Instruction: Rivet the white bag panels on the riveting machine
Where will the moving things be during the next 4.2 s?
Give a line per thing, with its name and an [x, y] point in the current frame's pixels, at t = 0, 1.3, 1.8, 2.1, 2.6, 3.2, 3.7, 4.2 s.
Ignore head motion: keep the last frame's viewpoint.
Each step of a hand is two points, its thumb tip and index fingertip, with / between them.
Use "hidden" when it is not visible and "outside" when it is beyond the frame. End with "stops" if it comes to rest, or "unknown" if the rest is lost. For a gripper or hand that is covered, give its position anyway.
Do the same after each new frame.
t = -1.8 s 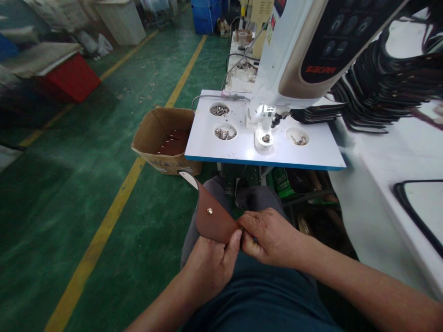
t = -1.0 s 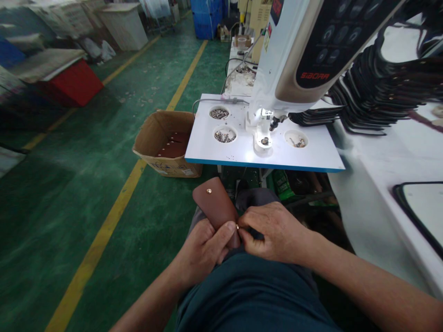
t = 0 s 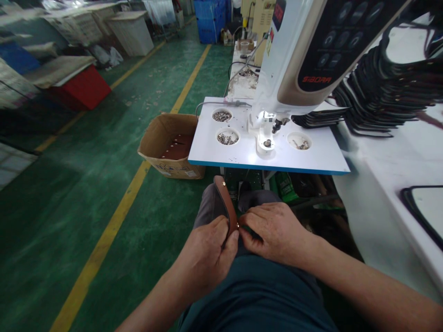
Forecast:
brown and white bag panel with black trim: [228, 205] [227, 209] [229, 207] [229, 207] [230, 205] [233, 202] [240, 203] [254, 226]
left hand: [235, 235]/[236, 240] [236, 236]/[233, 250] [238, 231]/[238, 245] [240, 234]/[238, 249] [245, 233]/[242, 248] [240, 228]/[248, 236] [242, 231]/[255, 215] [234, 224]/[222, 195]
right hand: [245, 229]/[246, 231] [248, 230]/[253, 239] [249, 226]/[247, 226] [254, 226]/[249, 229] [256, 226]/[252, 226] [262, 231]/[256, 203] [260, 239]/[260, 212] [271, 215]/[266, 225]

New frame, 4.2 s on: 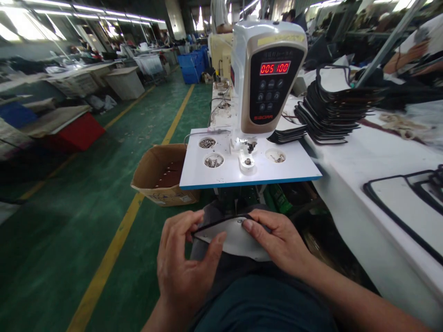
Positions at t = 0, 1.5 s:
brown and white bag panel with black trim: [234, 237] [232, 251]
left hand: [218, 239]/[204, 215] [229, 222]/[232, 232]
right hand: [247, 225]/[246, 236] [236, 217]/[246, 232]

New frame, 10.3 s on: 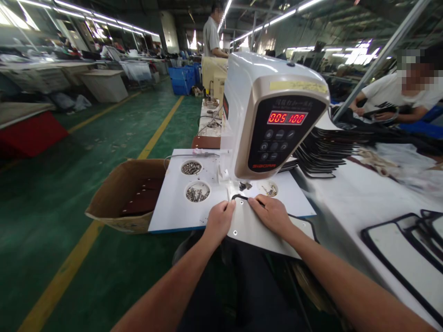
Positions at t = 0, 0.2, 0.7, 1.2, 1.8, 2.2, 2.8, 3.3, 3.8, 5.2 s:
brown and white bag panel with black trim: [267, 231] [265, 224] [265, 222] [237, 267] [228, 260] [229, 243] [235, 237] [265, 236] [261, 227] [230, 252]
left hand: [235, 201]/[228, 216] [232, 195]/[227, 208] [233, 194]/[230, 206] [229, 224]/[228, 233] [236, 206]/[232, 218] [233, 194]/[230, 206] [220, 232]/[217, 235] [231, 226]/[228, 231] [235, 197]/[230, 209] [236, 208]/[232, 222]
right hand: [251, 200]/[257, 210] [248, 193]/[253, 202] [247, 192]/[256, 204] [257, 225]/[256, 217] [247, 198]/[254, 211] [246, 190]/[251, 200] [268, 194]/[267, 202] [258, 224]/[258, 224] [249, 198]/[255, 207] [248, 204]/[254, 216]

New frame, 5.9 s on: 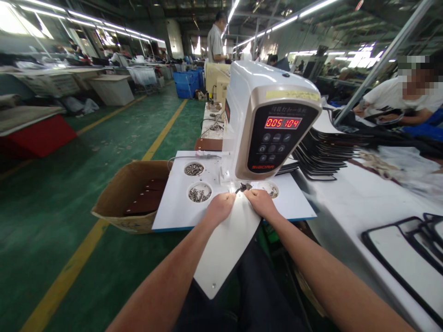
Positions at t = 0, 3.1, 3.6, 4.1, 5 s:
brown and white bag panel with black trim: [228, 240] [206, 140] stops
brown and white bag panel with black trim: hidden [278, 161] [321, 172] [281, 288] [261, 224]
right hand: [245, 189]/[252, 202] [275, 169]/[274, 169] [387, 155]/[396, 142] [283, 259]/[272, 243] [247, 193]/[252, 203]

